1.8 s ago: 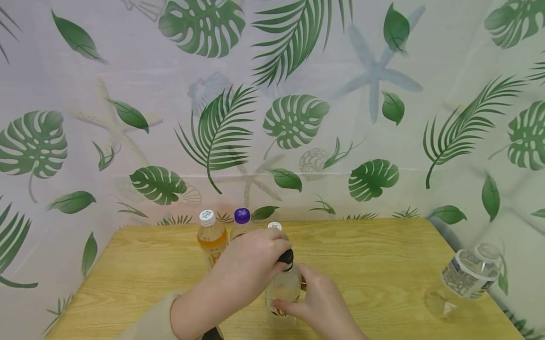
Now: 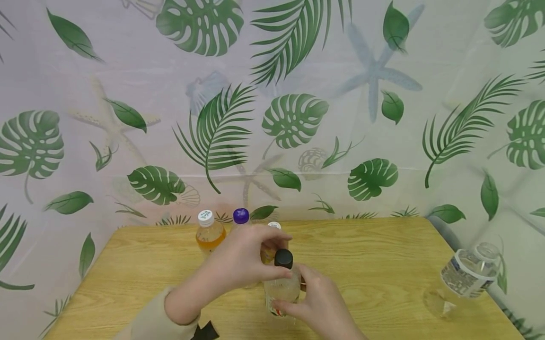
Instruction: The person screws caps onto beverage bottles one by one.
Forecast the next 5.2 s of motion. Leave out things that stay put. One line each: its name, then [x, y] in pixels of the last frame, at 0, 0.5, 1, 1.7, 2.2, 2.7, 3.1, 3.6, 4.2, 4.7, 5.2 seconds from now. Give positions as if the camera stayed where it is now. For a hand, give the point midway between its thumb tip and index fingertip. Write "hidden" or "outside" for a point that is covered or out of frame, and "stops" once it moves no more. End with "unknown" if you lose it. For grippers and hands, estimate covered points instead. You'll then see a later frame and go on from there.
left hand: [298, 251] [296, 252] [299, 250] [300, 252] [298, 254] [301, 252] [299, 255] [301, 254] [289, 255] [287, 274] [288, 278]

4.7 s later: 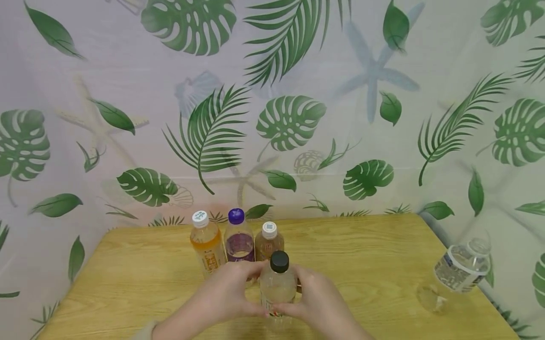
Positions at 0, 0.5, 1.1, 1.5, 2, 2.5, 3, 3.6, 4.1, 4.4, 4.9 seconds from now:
frosted bottle with white fruit label: [278, 295] [278, 299] [283, 306] [291, 292] [300, 282] [306, 270] [304, 263] [300, 257] stops
black bottle cap: [279, 261] [280, 265] [284, 270] [298, 256] [309, 244] [313, 233] [311, 228] [306, 221] stops
left hand: [283, 280] [284, 284] [288, 289] [295, 277] [298, 268] [303, 263] stops
right hand: [281, 280] [283, 286] [288, 294] [299, 282] [308, 271] [313, 259] [312, 252] [307, 246] stops

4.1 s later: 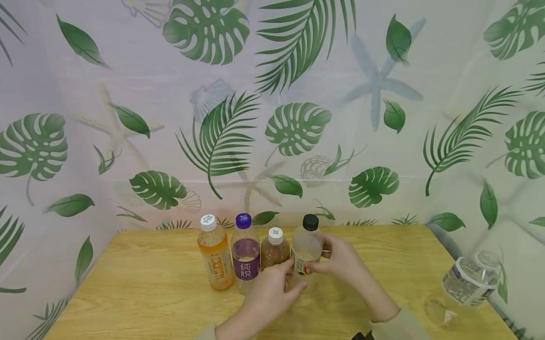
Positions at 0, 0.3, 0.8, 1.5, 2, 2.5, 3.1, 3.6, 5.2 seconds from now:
left hand: [308, 262] [309, 263] [310, 265] [309, 264] [302, 268] [281, 269] [237, 279] [200, 280] unknown
right hand: [313, 244] [314, 245] [315, 246] [314, 247] [322, 242] [335, 236] [361, 228] [397, 223] [487, 242]

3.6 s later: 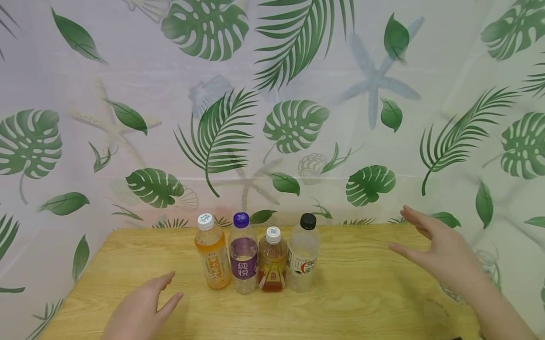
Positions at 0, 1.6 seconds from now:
right hand: [393, 221] [480, 241]

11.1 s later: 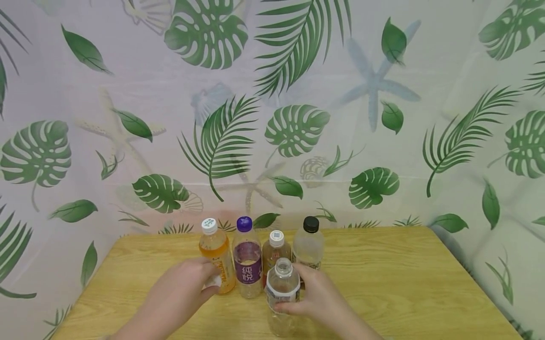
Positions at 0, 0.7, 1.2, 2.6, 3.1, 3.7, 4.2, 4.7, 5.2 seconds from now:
plain white bottle cap: [213, 280] [251, 260] [263, 255] [285, 266] stops
left hand: [233, 278] [261, 259] [276, 253] [297, 259] [298, 259] [295, 256] [294, 257] [298, 258] [300, 257]

